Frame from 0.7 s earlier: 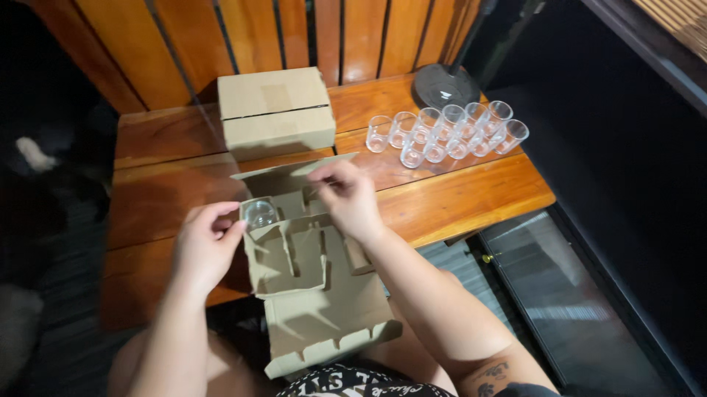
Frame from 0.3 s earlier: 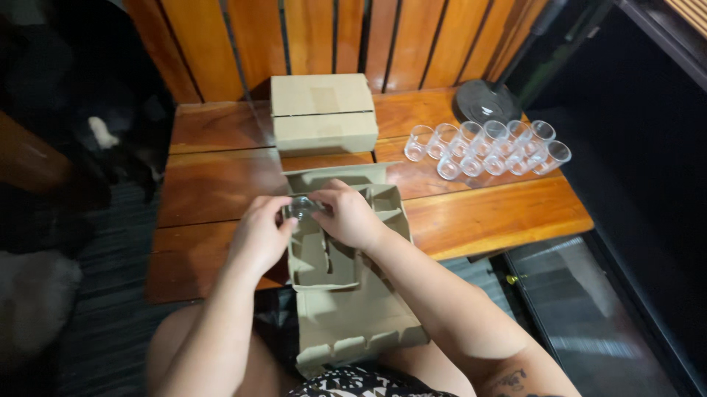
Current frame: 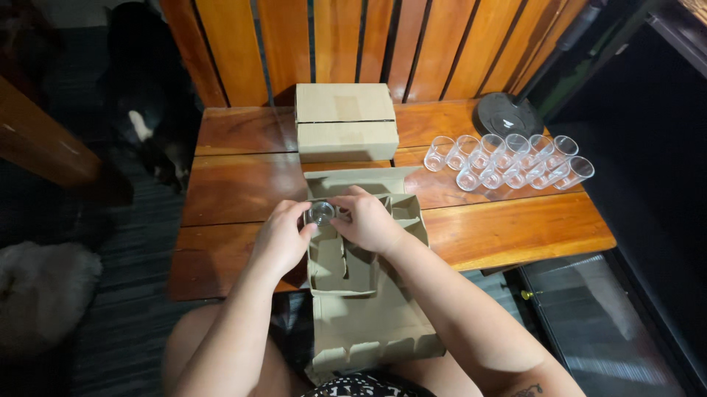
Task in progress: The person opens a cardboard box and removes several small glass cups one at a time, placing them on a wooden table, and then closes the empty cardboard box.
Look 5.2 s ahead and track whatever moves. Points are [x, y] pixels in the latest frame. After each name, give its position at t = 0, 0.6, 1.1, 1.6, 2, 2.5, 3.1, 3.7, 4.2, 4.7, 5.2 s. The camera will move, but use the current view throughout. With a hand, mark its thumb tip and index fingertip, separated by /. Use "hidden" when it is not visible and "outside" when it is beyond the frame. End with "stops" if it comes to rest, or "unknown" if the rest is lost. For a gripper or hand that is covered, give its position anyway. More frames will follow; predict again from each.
small clear glass cup: [320, 214] [321, 214] [322, 214] [322, 215] [322, 214] [322, 208] [356, 192] [446, 203] [459, 196] [453, 177] [455, 176]
left hand: [312, 226]/[310, 207] [310, 225]/[310, 204] [312, 227]/[310, 203] [314, 229]/[311, 204] [315, 230]/[310, 204] [312, 224]/[310, 198] [358, 204]/[347, 170] [461, 219]/[435, 198] [467, 211]/[442, 184] [458, 191]/[440, 170] [460, 188]/[437, 171]
right hand: [335, 222]/[330, 203] [336, 222]/[330, 204] [333, 226]/[328, 206] [327, 229]/[327, 206] [325, 230]/[327, 207] [321, 225]/[326, 197] [357, 206]/[370, 174] [449, 224]/[473, 192] [455, 212]/[477, 196] [454, 188]/[462, 179] [457, 187]/[460, 186]

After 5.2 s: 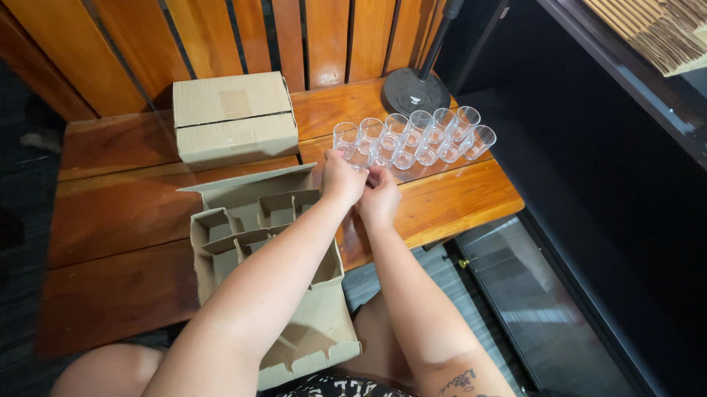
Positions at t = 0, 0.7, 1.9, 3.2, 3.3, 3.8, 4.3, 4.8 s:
left hand: [365, 173]/[341, 158] [367, 170]/[341, 155] outside [225, 281]/[215, 274] [226, 278]/[213, 273] [208, 245]/[164, 206] [199, 218]/[206, 208] [214, 279]/[206, 255]
right hand: [363, 172]/[367, 170] [362, 171]/[366, 169] [353, 377]/[365, 373] [317, 254]/[319, 248] [318, 252]/[321, 248] [306, 299]/[309, 303] [272, 312]/[267, 310] [271, 297]/[269, 303]

